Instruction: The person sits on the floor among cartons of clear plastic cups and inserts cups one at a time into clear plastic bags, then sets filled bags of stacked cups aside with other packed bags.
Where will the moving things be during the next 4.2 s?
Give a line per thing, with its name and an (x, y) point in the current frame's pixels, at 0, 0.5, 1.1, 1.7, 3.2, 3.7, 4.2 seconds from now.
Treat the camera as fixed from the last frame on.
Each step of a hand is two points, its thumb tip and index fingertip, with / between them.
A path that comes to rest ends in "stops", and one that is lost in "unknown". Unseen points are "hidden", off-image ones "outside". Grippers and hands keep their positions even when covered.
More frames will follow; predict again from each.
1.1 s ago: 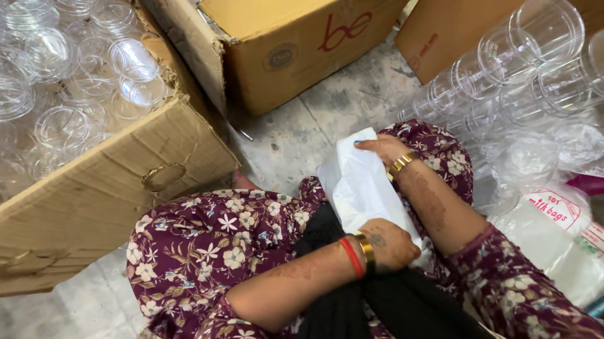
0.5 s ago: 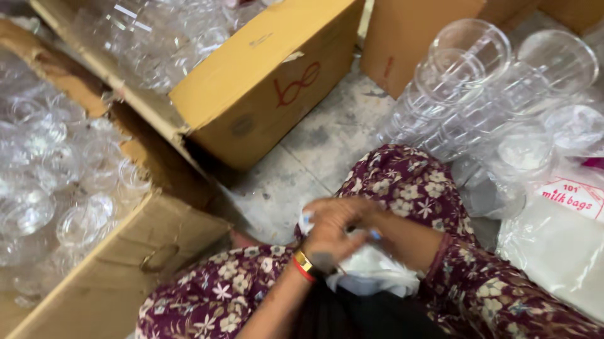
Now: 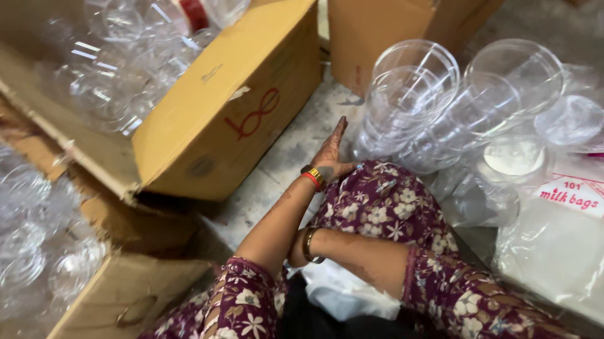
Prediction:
stack of clear plastic cups: (396, 108) (398, 109) (395, 121) (368, 124) (259, 206) (255, 214) (253, 227)
single clear plastic cup: (413, 80) (413, 79) (406, 102) (374, 107) (225, 209) (216, 225) (216, 243)
single translucent plastic bag: (344, 290) (336, 298) (336, 302) (335, 300) (335, 245) (341, 255) (341, 256)
left hand: (358, 166)/(341, 117) (371, 163)/(358, 112) (373, 168)/(366, 126) (357, 167)/(346, 134) (281, 230)/(248, 206) (260, 245)/(237, 207) (258, 281)/(170, 238)
right hand: (290, 259)/(271, 262) (282, 259)/(266, 259) (279, 263)/(267, 261) (281, 271)/(272, 266) (304, 200)/(298, 193) (303, 213)/(299, 196) (301, 217)/(297, 195)

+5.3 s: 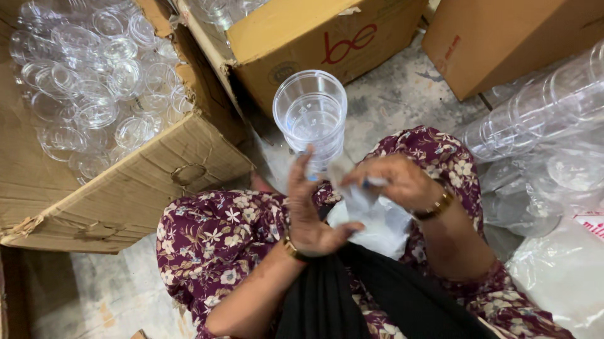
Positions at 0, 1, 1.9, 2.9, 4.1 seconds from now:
single clear plastic cup: (311, 107) (311, 107) (311, 107) (310, 98) (380, 315)
single translucent plastic bag: (366, 202) (335, 226) (332, 229) (344, 190) (370, 286)
left hand: (356, 224)/(321, 176) (319, 207)/(317, 204) (315, 207)/(313, 203) (287, 127)/(278, 121) (316, 260)/(327, 265)
right hand: (367, 182)/(350, 177) (346, 207)/(349, 195) (358, 220)/(355, 222) (362, 115)/(354, 84) (367, 204)/(365, 193)

